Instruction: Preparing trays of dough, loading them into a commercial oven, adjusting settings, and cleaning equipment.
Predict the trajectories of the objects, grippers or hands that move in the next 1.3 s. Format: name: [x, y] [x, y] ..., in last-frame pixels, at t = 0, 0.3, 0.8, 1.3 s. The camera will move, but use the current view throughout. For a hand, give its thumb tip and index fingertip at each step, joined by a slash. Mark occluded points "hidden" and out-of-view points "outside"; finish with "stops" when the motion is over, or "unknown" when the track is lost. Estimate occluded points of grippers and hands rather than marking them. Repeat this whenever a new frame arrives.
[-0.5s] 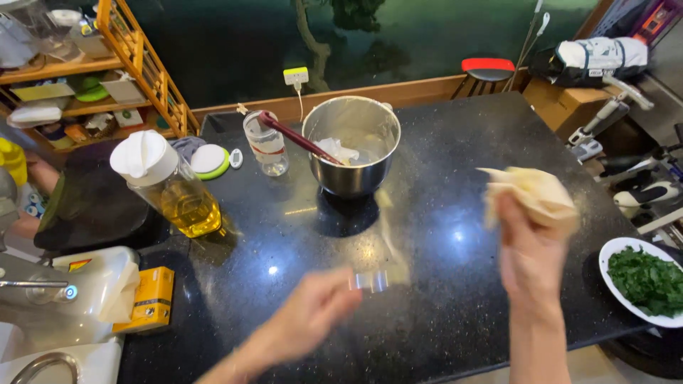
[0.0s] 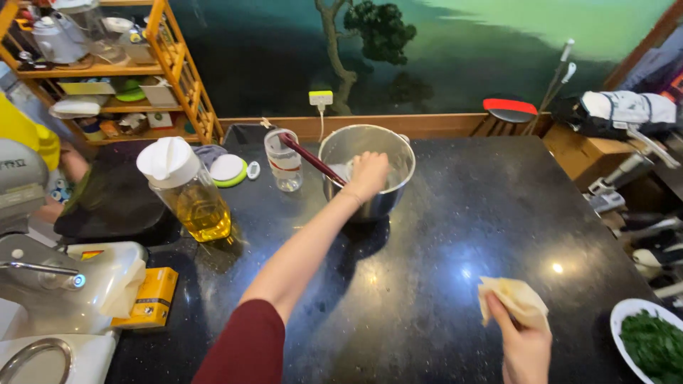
crumpled paper towel: [513, 302] [519, 320] [505, 322] [526, 318]
clear plastic cup: [284, 161] [284, 161] [271, 98] [412, 174]
metal dough hook: [378, 209] [367, 160] [367, 160] hidden
left hand: [388, 169]/[382, 166] [241, 166]/[255, 163] [278, 112]/[270, 122] [428, 144]/[419, 116]
right hand: [492, 304]/[499, 294] [496, 320]/[507, 312] [486, 322]/[496, 314] [501, 319]/[509, 305]

